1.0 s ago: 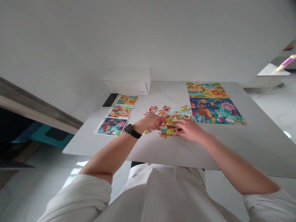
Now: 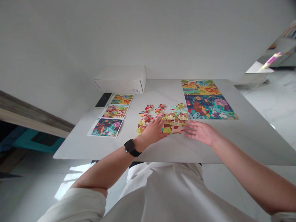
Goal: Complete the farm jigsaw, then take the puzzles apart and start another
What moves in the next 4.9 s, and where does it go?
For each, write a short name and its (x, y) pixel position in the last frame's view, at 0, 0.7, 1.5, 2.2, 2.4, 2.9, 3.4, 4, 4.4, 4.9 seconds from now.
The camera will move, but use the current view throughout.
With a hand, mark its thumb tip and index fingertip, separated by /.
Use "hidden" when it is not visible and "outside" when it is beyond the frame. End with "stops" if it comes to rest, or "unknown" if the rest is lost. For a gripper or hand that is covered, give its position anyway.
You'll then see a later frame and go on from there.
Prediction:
farm jigsaw puzzle pieces: (170, 123) (168, 124) (170, 124) (161, 123) (157, 121) (154, 123) (158, 120) (165, 119) stops
left hand: (167, 135)/(166, 123) (158, 118)/(156, 117) (164, 124)/(161, 123) (157, 117)/(153, 112) (156, 114)/(153, 109) (153, 113)/(150, 110) (149, 116)/(149, 115) (159, 120)/(159, 114) (150, 115)/(152, 109) (165, 132)/(167, 125)
right hand: (191, 125)/(189, 123) (190, 129)/(189, 125) (193, 129)/(192, 125) (167, 130)/(166, 123) (157, 126)/(158, 123) (154, 129)/(158, 130) (158, 113)/(158, 113) (173, 116)/(172, 112) (172, 120)/(172, 117) (176, 123)/(174, 118)

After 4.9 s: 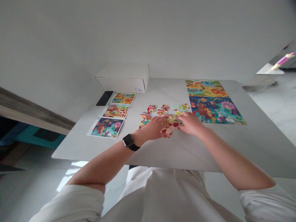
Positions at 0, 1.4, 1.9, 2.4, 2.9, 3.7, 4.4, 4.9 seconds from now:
farm jigsaw puzzle pieces: (168, 121) (168, 123) (168, 123) (164, 123) (159, 123) (163, 121) (162, 122) (162, 123)
left hand: (167, 135)/(170, 128) (164, 119)/(168, 117) (166, 129)/(168, 119) (165, 117)/(166, 116) (154, 112)/(154, 108) (159, 125)/(158, 116) (154, 110)/(154, 104) (156, 120)/(158, 115)
right hand: (179, 126)/(177, 120) (174, 123)/(173, 117) (174, 132)/(173, 127) (177, 126)/(177, 124) (169, 118)/(168, 117) (172, 119)/(168, 116) (173, 110)/(173, 106) (175, 123)/(171, 118)

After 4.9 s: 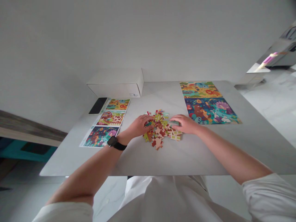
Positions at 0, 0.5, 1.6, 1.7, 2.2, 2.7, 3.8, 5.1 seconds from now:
left hand: (153, 126)/(154, 120) (153, 136)/(154, 124) (147, 135)/(150, 125) (146, 133)/(149, 124) (143, 126)/(144, 121) (154, 129)/(154, 117) (159, 120)/(160, 108) (156, 134)/(156, 122)
right hand: (172, 127)/(169, 122) (170, 133)/(166, 125) (170, 128)/(167, 120) (176, 132)/(172, 123) (177, 136)/(174, 129) (177, 133)/(173, 126) (167, 125)/(164, 118) (172, 127)/(170, 117)

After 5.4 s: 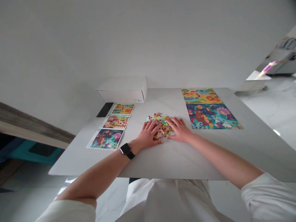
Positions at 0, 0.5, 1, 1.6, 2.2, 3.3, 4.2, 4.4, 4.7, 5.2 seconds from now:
farm jigsaw puzzle pieces: (160, 126) (162, 116) (163, 101) (162, 95) (165, 93) (163, 96) stops
dark blue forest jigsaw puzzle: (212, 117) (212, 117) (212, 117) (212, 117) (212, 117) (207, 116) (169, 133) (169, 133) (169, 134) (170, 136)
left hand: (162, 142)/(161, 124) (162, 129)/(161, 113) (162, 110)/(162, 100) (161, 103)/(161, 95) (161, 103)/(161, 95) (191, 130)/(193, 124) (147, 130)/(146, 123) (154, 119)/(152, 115) (158, 116)/(155, 116) (161, 115)/(156, 118)
right hand: (166, 137)/(167, 121) (162, 127)/(164, 112) (162, 110)/(164, 100) (161, 103)/(163, 94) (169, 96)/(170, 90) (223, 114)/(224, 114) (186, 123)/(186, 119) (181, 116)/(181, 115) (178, 115)/(180, 117) (175, 118)/(179, 119)

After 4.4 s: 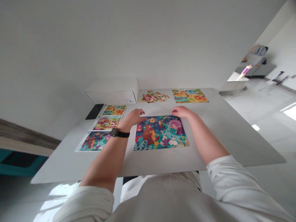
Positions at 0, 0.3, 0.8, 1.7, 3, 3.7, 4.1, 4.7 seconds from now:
left hand: (146, 119)/(144, 115) (151, 116)/(147, 117) (153, 115)/(149, 118) (158, 119)/(155, 116) (160, 113)/(161, 115) (144, 125)/(144, 120) (143, 129)/(143, 126) (146, 121)/(147, 120)
right hand: (172, 115)/(172, 114) (169, 114)/(172, 116) (166, 117)/(171, 118) (167, 110)/(169, 113) (167, 110)/(169, 112) (164, 118)/(163, 117) (163, 114)/(164, 114) (156, 123)/(154, 122)

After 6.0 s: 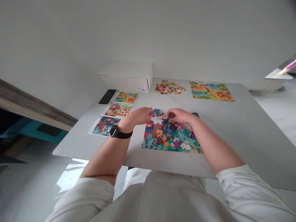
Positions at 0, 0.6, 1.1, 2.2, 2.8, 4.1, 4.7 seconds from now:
left hand: (153, 122)/(153, 115) (149, 127)/(152, 119) (152, 129)/(150, 121) (148, 127)/(149, 119) (147, 125)/(149, 115) (157, 145)/(163, 132) (157, 147)/(164, 130)
right hand: (169, 121)/(168, 118) (167, 122)/(165, 118) (166, 118)/(167, 116) (157, 129)/(153, 123) (155, 129)/(153, 127) (214, 137)/(211, 135) (198, 138)/(199, 136)

